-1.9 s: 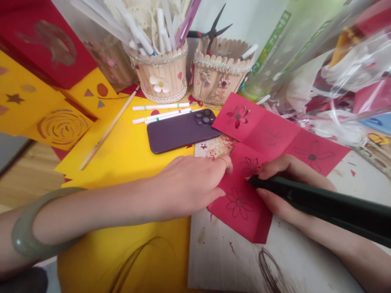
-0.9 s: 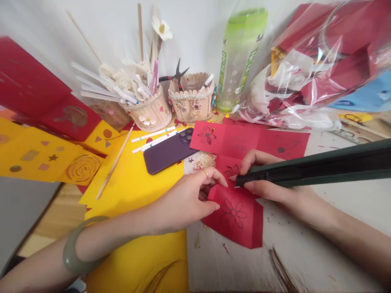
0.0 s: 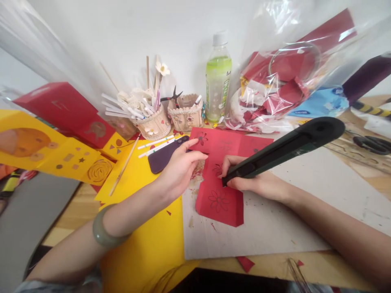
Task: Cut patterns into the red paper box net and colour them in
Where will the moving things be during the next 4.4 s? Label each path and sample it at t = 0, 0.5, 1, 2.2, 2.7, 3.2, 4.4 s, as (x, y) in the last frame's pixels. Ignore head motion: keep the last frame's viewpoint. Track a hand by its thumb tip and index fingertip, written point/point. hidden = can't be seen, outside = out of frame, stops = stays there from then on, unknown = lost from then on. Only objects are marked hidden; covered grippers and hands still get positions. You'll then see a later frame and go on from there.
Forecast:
red paper box net: (221, 159) (219, 151) (197, 153) stops
dark green utility knife: (284, 149) (299, 162) (275, 168) (243, 185) (234, 190) (238, 189) (247, 192)
left hand: (205, 157)/(200, 138) (194, 152)/(198, 131) (173, 180)/(175, 178) (199, 194)/(214, 191) stops
right hand: (229, 184)/(228, 178) (226, 185)/(226, 179) (217, 175)/(221, 173) (222, 183)/(219, 177) (219, 182)/(220, 183) (222, 185)/(219, 184) (223, 187)/(227, 191)

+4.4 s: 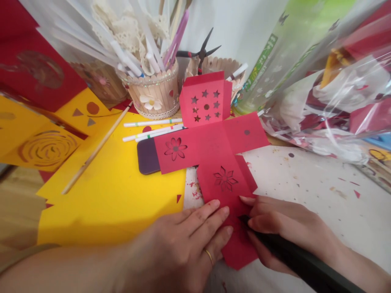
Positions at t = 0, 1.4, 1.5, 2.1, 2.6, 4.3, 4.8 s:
red paper box net: (219, 160) (239, 170) (239, 170) (247, 176) (276, 190) hidden hidden
dark green utility knife: (302, 262) (323, 231) (321, 231) (381, 245) hidden hidden hidden
left hand: (221, 252)/(233, 231) (207, 231)/(214, 234) (207, 230)/(215, 234) (202, 198)/(214, 200) (226, 242)/(249, 200) unknown
right hand: (249, 225)/(258, 239) (238, 224)/(239, 219) (240, 226)/(241, 220) (248, 219)/(255, 215) outside unknown

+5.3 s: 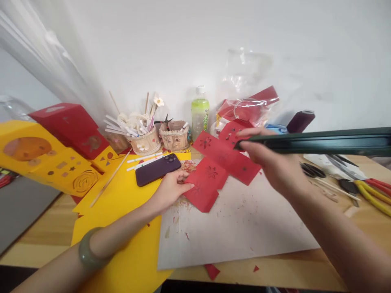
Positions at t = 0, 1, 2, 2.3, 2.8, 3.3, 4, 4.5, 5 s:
red paper box net: (219, 163) (223, 166) (222, 169) stops
dark green utility knife: (318, 143) (233, 179) (227, 171) (227, 173) (225, 175) (230, 180) (231, 184) (229, 197) (223, 203)
left hand: (195, 185)/(196, 180) (191, 187)/(196, 182) (191, 185)/(198, 177) (188, 183)/(199, 189) (193, 190)/(201, 191) (198, 187)/(200, 180) (199, 187)/(201, 179) (195, 187)/(200, 185) (196, 184)/(190, 186)
right hand: (242, 140)/(240, 136) (206, 185)/(206, 186) (203, 179)/(202, 177) (204, 180)/(204, 180) (202, 181)/(203, 183) (208, 187)/(207, 188) (209, 187)/(208, 185) (207, 191)/(212, 197) (207, 192)/(211, 198)

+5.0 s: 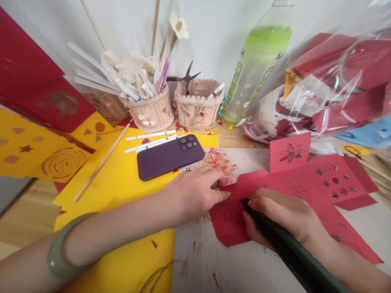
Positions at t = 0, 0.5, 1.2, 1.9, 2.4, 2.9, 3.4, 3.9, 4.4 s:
red paper box net: (284, 186) (284, 186) (286, 190) (297, 139) (226, 163) stops
dark green utility knife: (293, 252) (292, 255) (353, 202) outside (358, 226) (312, 212) (297, 226) (293, 227) (287, 245)
left hand: (228, 193)/(218, 192) (228, 193)/(219, 192) (238, 176)/(243, 169) (241, 162)/(239, 155) (215, 199)/(212, 199) (201, 213)/(218, 212) (213, 210)/(223, 206) stops
right hand: (249, 212)/(263, 232) (248, 212)/(259, 228) (265, 186)/(273, 193) (287, 219)/(303, 216) (258, 199)/(263, 195) (237, 198)/(240, 196) (241, 203)/(242, 203) (239, 204)/(240, 204) (239, 211)/(241, 216)

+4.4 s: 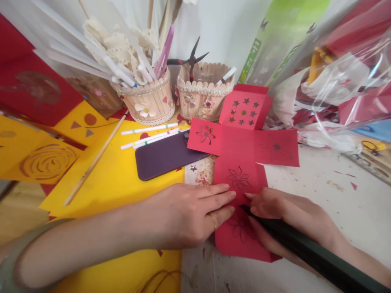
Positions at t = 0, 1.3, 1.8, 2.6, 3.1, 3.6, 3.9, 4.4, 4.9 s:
red paper box net: (238, 160) (237, 160) (237, 160) (239, 160) (246, 163) (253, 166) (314, 195) hidden hidden
dark green utility knife: (312, 254) (286, 258) (286, 258) (328, 217) hidden outside hidden hidden hidden
left hand: (224, 216)/(233, 208) (222, 214)/(234, 207) (222, 216)/(233, 208) (219, 216)/(232, 207) (203, 186)/(218, 186) (221, 199)/(211, 202) (266, 249)/(228, 251) unknown
right hand: (253, 214)/(258, 222) (255, 223)/(266, 247) (258, 229)/(264, 250) (271, 198)/(279, 196) (322, 182)/(309, 182) (384, 179)/(348, 179) (385, 217)/(343, 194) unknown

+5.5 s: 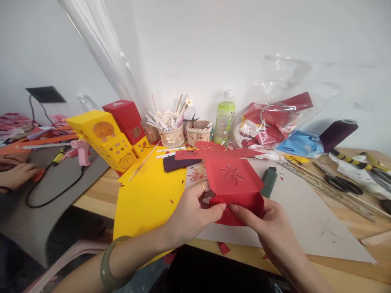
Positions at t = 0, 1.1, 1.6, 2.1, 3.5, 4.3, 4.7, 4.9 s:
red paper box net: (227, 171) (231, 176) (227, 173) (225, 176) (219, 171) (211, 175) (211, 173) (212, 171)
dark green utility knife: (268, 183) (268, 183) (268, 183) (268, 183) (268, 183) (262, 192) (319, 169) (311, 164)
left hand: (229, 206)/(232, 189) (228, 199)/(231, 188) (227, 195)/(225, 185) (209, 178)/(206, 163) (209, 173)/(209, 166) (214, 162)/(214, 159) (210, 156)/(210, 152) (205, 156)/(203, 143)
right hand: (228, 203)/(224, 193) (236, 193)/(229, 189) (238, 195)/(230, 184) (233, 207)/(229, 207) (289, 168)/(273, 159) (273, 178)/(257, 178) (285, 169)/(285, 163) (282, 175)/(280, 171)

